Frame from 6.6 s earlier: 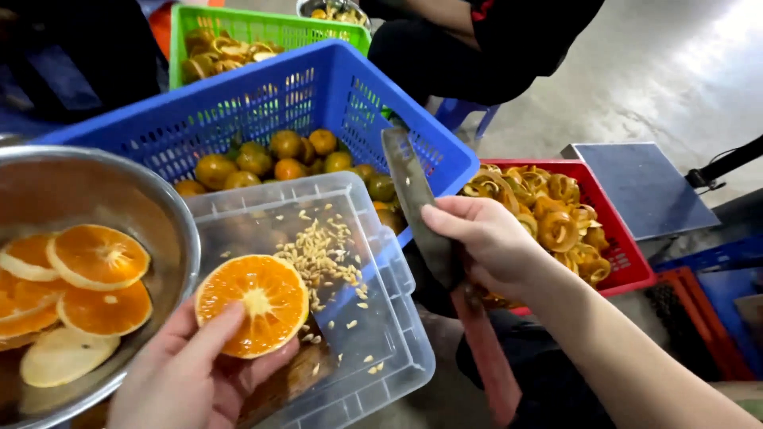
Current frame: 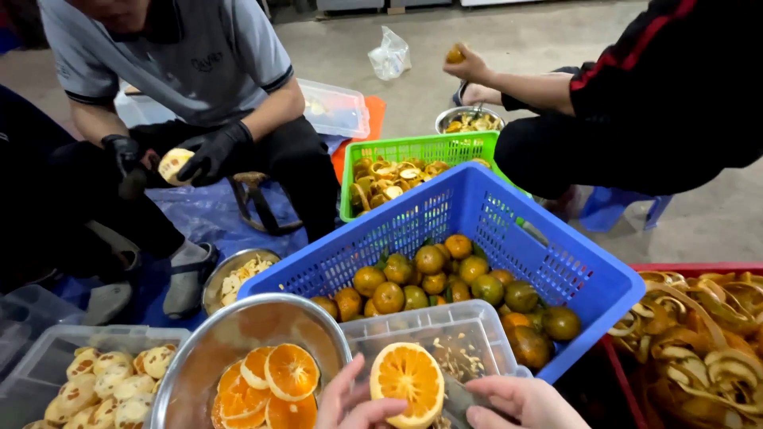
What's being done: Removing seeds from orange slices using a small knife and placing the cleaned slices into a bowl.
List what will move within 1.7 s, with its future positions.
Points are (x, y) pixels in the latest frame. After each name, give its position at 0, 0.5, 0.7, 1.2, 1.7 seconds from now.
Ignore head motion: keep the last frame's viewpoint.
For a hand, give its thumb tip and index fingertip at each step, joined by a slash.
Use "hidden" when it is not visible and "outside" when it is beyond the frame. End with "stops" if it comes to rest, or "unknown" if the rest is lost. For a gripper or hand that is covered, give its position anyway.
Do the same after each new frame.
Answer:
knife with dark blade and reddish handle: (467, 408) (495, 387) (490, 396) (489, 395) (534, 381)
orange slice with thick white rim: (407, 384) (398, 390) (395, 392) (396, 394) (266, 383)
right hand: (466, 413)/(456, 391) (491, 388)/(484, 363) (482, 398)/(470, 374) (478, 397)/(467, 376) (513, 372)/(501, 355)

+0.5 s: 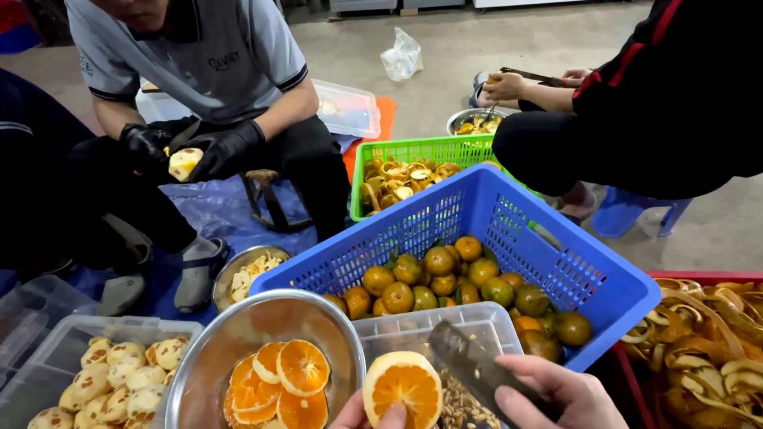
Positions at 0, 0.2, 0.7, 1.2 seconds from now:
knife with dark blade and reddish handle: (507, 391) (501, 399) (500, 398) (547, 386)
orange slice with thick white rim: (407, 390) (404, 392) (405, 393) (276, 378)
right hand: (502, 391)/(496, 366) (493, 401)/(481, 376) (488, 400)/(478, 378) (525, 376)/(513, 358)

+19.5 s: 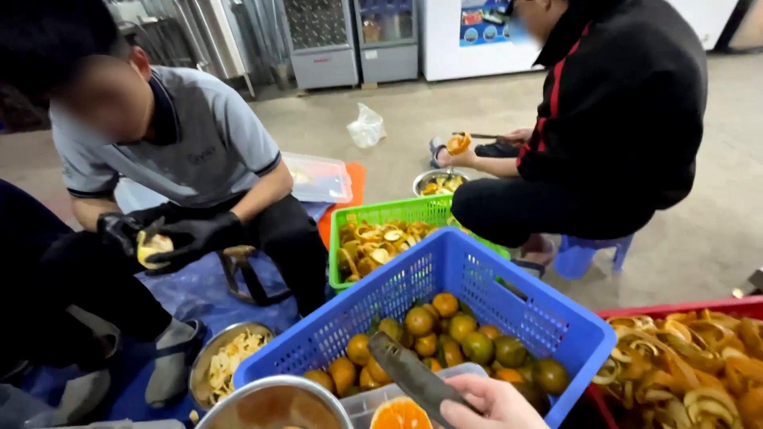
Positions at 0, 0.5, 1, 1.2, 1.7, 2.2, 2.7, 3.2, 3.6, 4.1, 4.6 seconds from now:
knife with dark blade and reddish handle: (447, 403) (472, 420) outside outside outside outside outside outside outside outside outside
right hand: (443, 404)/(434, 399) (457, 409)/(449, 409) outside/(481, 406) outside/(487, 418) outside/(492, 421) outside outside/(494, 424) outside outside/(490, 428) outside/(493, 427) outside/(477, 428)

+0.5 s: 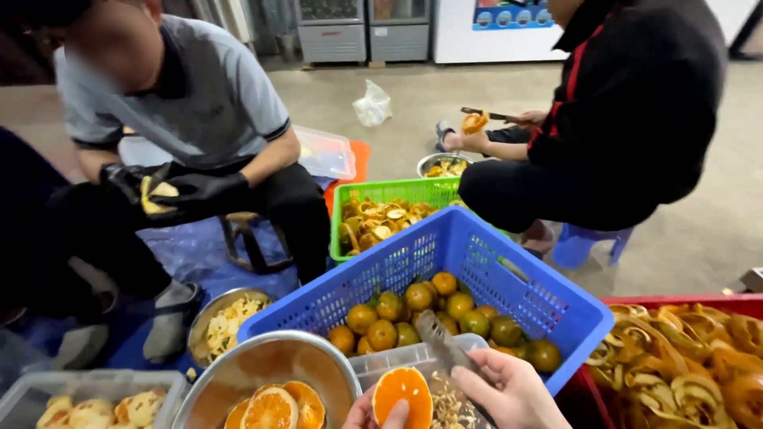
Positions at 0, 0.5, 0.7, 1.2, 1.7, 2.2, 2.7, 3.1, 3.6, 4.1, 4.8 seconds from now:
knife with dark blade and reddish handle: (470, 384) (529, 399) (539, 401) (543, 402) (541, 403) (546, 404) (545, 409) (543, 407) (539, 419) (535, 417) (536, 412)
orange slice with thin rim: (402, 399) (416, 401) (419, 409) (419, 409) (417, 411) (419, 414) (417, 420) (415, 413) (409, 426) (413, 419) (413, 411)
left hand: (405, 398)/(388, 384) (419, 403)/(406, 385) (424, 405)/(411, 386) (423, 406)/(411, 385) (421, 405)/(407, 384) (426, 409)/(413, 387) (421, 410)/(410, 390) (419, 409)/(404, 390) (410, 417)/(396, 409) (418, 410)/(401, 402) (407, 402)/(396, 402)
right hand: (456, 373)/(448, 373) (488, 396)/(478, 374) (489, 401)/(483, 384) (492, 399)/(489, 386) (493, 401)/(489, 394) (489, 400)/(491, 389) (491, 411)/(489, 400) (492, 405)/(486, 392) (487, 413)/(488, 394) (482, 415)/(473, 393) (491, 406)/(490, 384)

